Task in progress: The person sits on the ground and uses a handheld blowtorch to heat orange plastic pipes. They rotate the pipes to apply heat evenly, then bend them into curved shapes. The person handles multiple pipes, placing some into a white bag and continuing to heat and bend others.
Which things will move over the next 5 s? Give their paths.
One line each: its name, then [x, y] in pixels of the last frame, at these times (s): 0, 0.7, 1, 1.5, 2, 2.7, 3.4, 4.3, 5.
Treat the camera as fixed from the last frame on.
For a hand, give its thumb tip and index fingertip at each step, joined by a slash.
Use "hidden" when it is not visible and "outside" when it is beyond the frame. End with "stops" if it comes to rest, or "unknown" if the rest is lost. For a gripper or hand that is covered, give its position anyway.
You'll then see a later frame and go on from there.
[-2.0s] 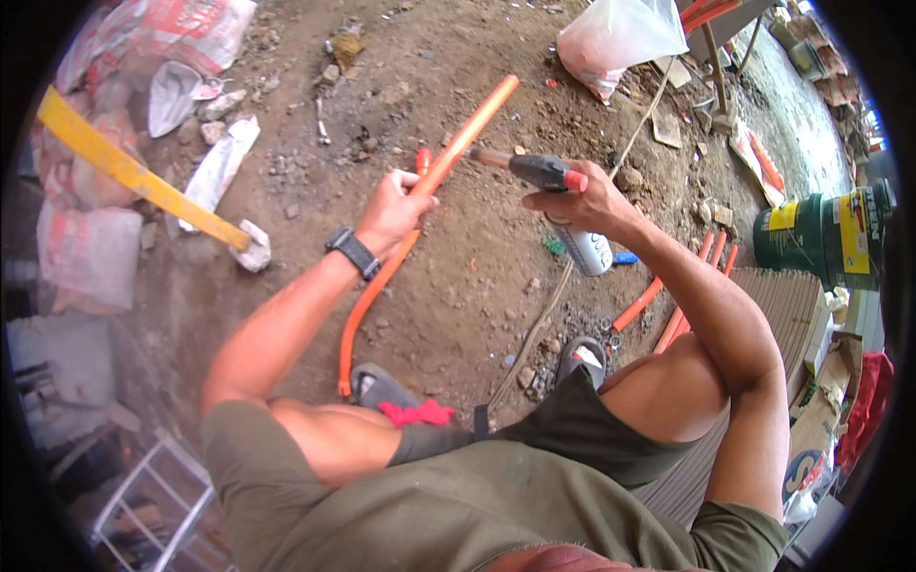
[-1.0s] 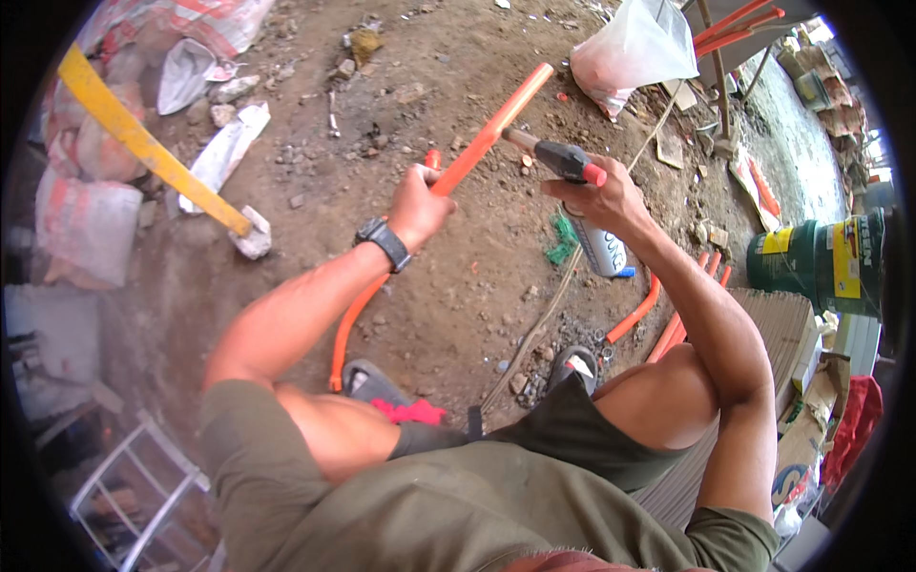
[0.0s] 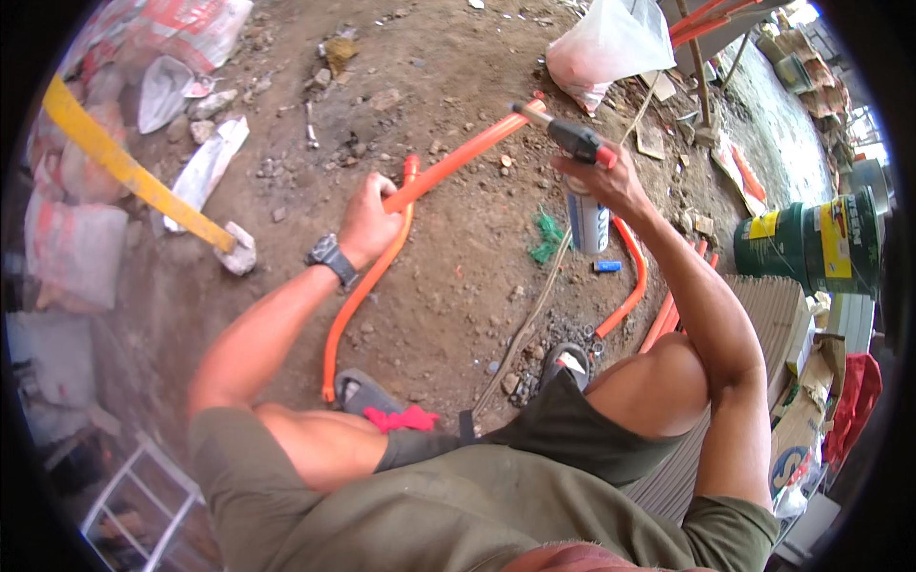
orange plastic pipe: [441, 170] [461, 207] [464, 214] [462, 214] [454, 213] [436, 203] [444, 193] [436, 338] [410, 345]
blowtorch with gas canister: [582, 179] [571, 177] [561, 195] [557, 199] [564, 207] [565, 201] [578, 181] [539, 312] [530, 313]
left hand: [391, 212]/[389, 194] [442, 247]/[440, 236] [464, 242]/[454, 238] [458, 238]/[446, 243] [448, 236]/[429, 243] [422, 235]/[409, 238] [439, 236]/[424, 237] [425, 354]/[423, 369] [388, 338]/[408, 362]
right hand: [556, 168]/[560, 144] [549, 159]/[552, 155] [535, 177]/[537, 172] [533, 182]/[534, 174] [538, 183]/[538, 176] [543, 174]/[543, 170] [557, 156]/[560, 154] [503, 284]/[521, 284] [493, 284]/[508, 283]

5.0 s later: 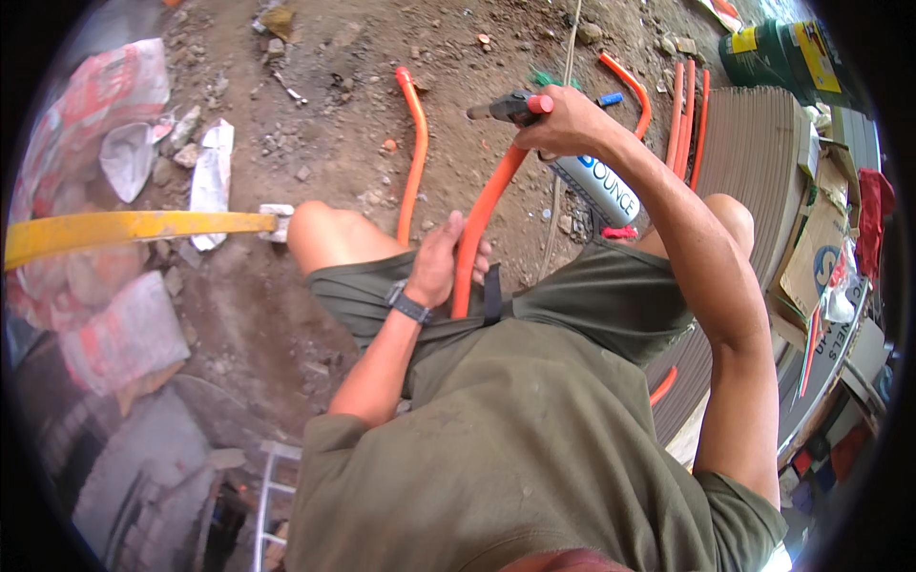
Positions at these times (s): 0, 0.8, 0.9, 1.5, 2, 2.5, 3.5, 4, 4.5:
orange plastic pipe: [479, 214] [462, 172] [458, 168] [417, 107] [425, 90] [427, 96] [431, 95] [430, 98] [398, 84]
blowtorch with gas canister: [565, 154] [571, 119] [568, 114] [573, 110] [565, 148] [566, 100] [571, 95] [574, 134] [580, 100]
left hand: [458, 217]/[480, 231] [459, 216]/[444, 209] [455, 213]/[442, 204] [402, 164]/[384, 140] [402, 149]/[385, 128] [399, 157]/[382, 134] [390, 156]/[375, 138] [401, 153]/[385, 135] [406, 134]/[402, 130]
right hand: [527, 141]/[537, 136] [547, 106]/[544, 90] [543, 101]/[542, 83] [550, 123]/[545, 86] [529, 145]/[524, 111] [537, 111]/[536, 84] [540, 110]/[549, 99] [535, 131]/[533, 105] [550, 109]/[562, 100]

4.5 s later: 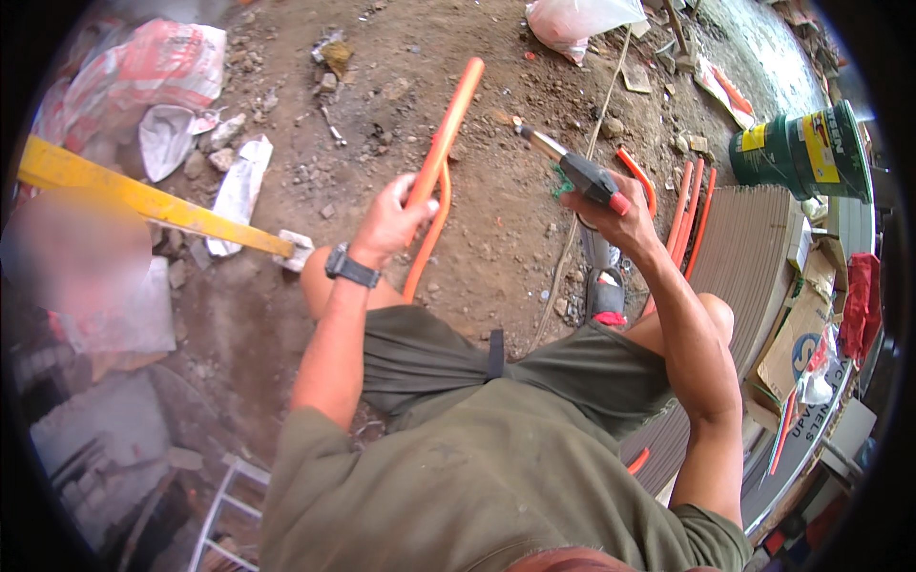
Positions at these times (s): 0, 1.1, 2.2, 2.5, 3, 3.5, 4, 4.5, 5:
orange plastic pipe: [437, 153] [462, 143] [475, 167] [476, 172] [470, 176] [455, 173] [440, 160] [428, 158] [435, 149]
blowtorch with gas canister: [593, 197] [567, 206] [613, 152] [612, 152] [611, 156] [606, 182] [590, 116] [557, 141] [566, 144]
left hand: [435, 201]/[431, 197] [462, 196]/[443, 191] [454, 225]/[438, 211] [451, 227]/[435, 212] [445, 229]/[431, 215] [431, 230]/[431, 231] [426, 203]/[430, 208] [410, 203]/[396, 193] [409, 200]/[395, 183]
right hand: [565, 202]/[576, 195] [540, 208]/[533, 175] [582, 154]/[574, 129] [582, 151]/[581, 133] [579, 160]/[585, 145] [572, 178]/[568, 151] [557, 114]/[554, 97] [530, 145]/[525, 127] [541, 145]/[534, 122]

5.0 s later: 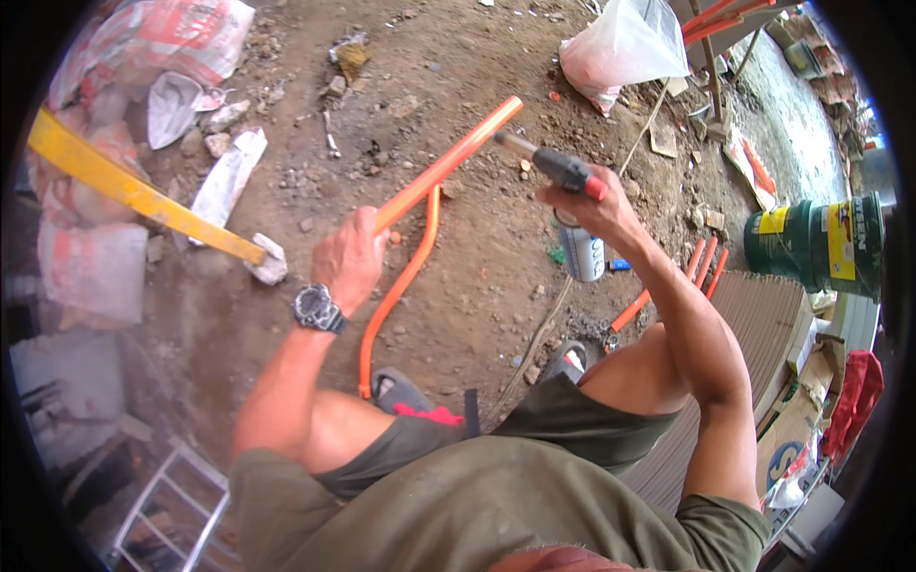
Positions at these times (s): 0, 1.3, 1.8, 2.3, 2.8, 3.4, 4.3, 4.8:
orange plastic pipe: [422, 184] [321, 162] [306, 180] [340, 160] [342, 162] [344, 175] [351, 182] [357, 185]
blowtorch with gas canister: [571, 204] [557, 183] [488, 161] [493, 164] [489, 164] [479, 159] [523, 193] [513, 188]
left hand: [382, 237]/[370, 215] [326, 208]/[323, 217] [311, 229]/[316, 230] [338, 218]/[340, 217] [340, 222]/[340, 222] [343, 221]/[345, 221] [351, 224]/[351, 224] [359, 225]/[356, 222]
right hand: [541, 202]/[540, 173] [531, 173]/[541, 161] [470, 163]/[486, 144] [474, 174]/[491, 143] [472, 176]/[488, 147] [468, 175]/[477, 152] [508, 202]/[520, 175] [501, 202]/[514, 181]

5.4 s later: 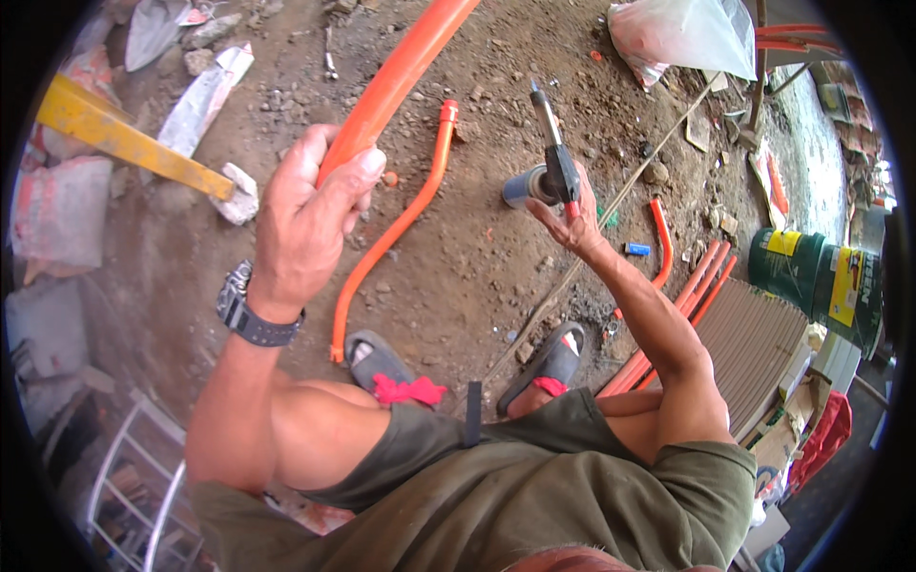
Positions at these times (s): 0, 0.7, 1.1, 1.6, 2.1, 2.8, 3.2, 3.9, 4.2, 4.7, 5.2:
orange plastic pipe: [371, 114] [396, 112] [383, 122] [392, 124] [459, 113] [499, 215] [513, 224] [467, 260] [454, 285] [447, 287] [457, 290]
blowtorch with gas canister: [545, 177] [545, 177] [541, 203] [548, 205] [548, 200] [560, 196] stops
left hand: [372, 152]/[374, 152] [393, 164]/[385, 157] [390, 164]/[382, 156] [391, 163]/[386, 159] [401, 186]/[404, 187] [450, 249]/[446, 233] [510, 249]/[471, 240] [449, 281]/[440, 296] [455, 289]/[443, 302] [475, 292]/[448, 293] [470, 291]/[454, 294]
right hand: [528, 201]/[549, 162] [523, 205]/[545, 163] [521, 231]/[539, 190] [525, 241]/[544, 180] [553, 246]/[565, 166] [611, 236]/[612, 199] [570, 246]/[578, 220] [577, 248]/[582, 231] [552, 266]/[555, 243] [547, 278]/[553, 247] [549, 280]/[552, 254]

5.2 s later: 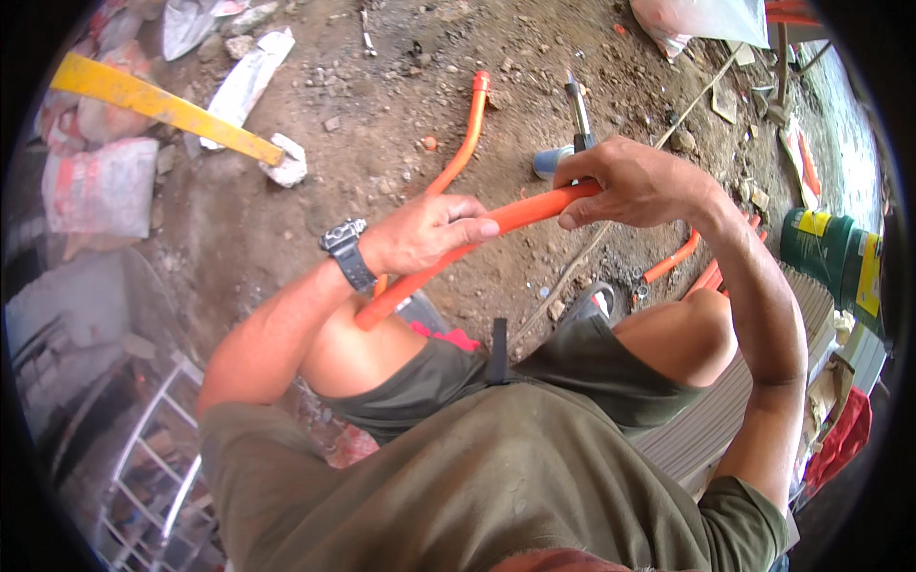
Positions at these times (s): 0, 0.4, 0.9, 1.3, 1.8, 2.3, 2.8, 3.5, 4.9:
orange plastic pipe: [484, 227] [489, 222] [481, 226] [483, 223] [494, 222] [490, 184] [517, 186] [517, 174] [324, 47]
left hand: [494, 228]/[483, 236] [495, 216]/[479, 247] [508, 191]/[504, 239] [525, 197]/[512, 232] [504, 205]/[503, 233] [467, 211]/[463, 156] [480, 197]/[474, 168] [471, 206]/[456, 185] [310, 68]/[341, 93]
right hand: [563, 216]/[569, 198] [559, 224]/[565, 204] [562, 220]/[571, 196] [562, 224]/[570, 197] [583, 215]/[584, 187] [580, 183]/[593, 172] [525, 213]/[555, 182] [561, 200]/[579, 173] [566, 201]/[603, 148]

